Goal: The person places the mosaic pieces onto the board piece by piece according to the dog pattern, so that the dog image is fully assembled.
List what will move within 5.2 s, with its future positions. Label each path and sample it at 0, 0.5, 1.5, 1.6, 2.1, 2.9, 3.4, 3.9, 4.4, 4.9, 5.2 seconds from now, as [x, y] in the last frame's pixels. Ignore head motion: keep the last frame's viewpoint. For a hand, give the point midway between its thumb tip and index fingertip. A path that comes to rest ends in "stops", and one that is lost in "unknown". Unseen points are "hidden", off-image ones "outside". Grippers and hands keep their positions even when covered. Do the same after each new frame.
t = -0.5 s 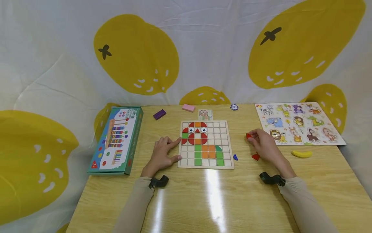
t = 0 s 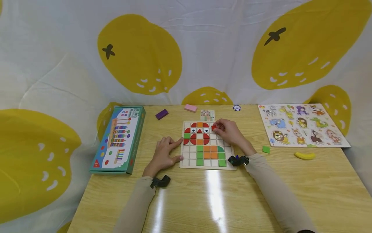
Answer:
green square mosaic piece: [266, 150] [266, 150] hidden hidden [217, 131] [213, 136] stops
red quarter-circle mosaic piece: [258, 158] [258, 158] [258, 158] [258, 158] hidden hidden [259, 157] [250, 150] [222, 136] [213, 140] [213, 140]
right hand: [214, 128] [212, 131] [256, 146] [252, 141] [217, 133] [219, 136] [259, 158] [249, 153] [222, 137] [214, 140] [213, 141]

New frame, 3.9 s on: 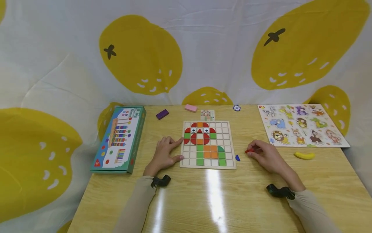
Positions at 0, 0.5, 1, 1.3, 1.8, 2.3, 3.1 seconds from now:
red quarter-circle mosaic piece: [249, 150] [222, 136] [213, 140] stops
blue mosaic piece: [238, 158] [238, 158] [238, 158] [238, 158] [238, 158] [238, 158] [228, 149]
right hand: [249, 153] [222, 137] [214, 140] [213, 141] [237, 147] [239, 160] [228, 150]

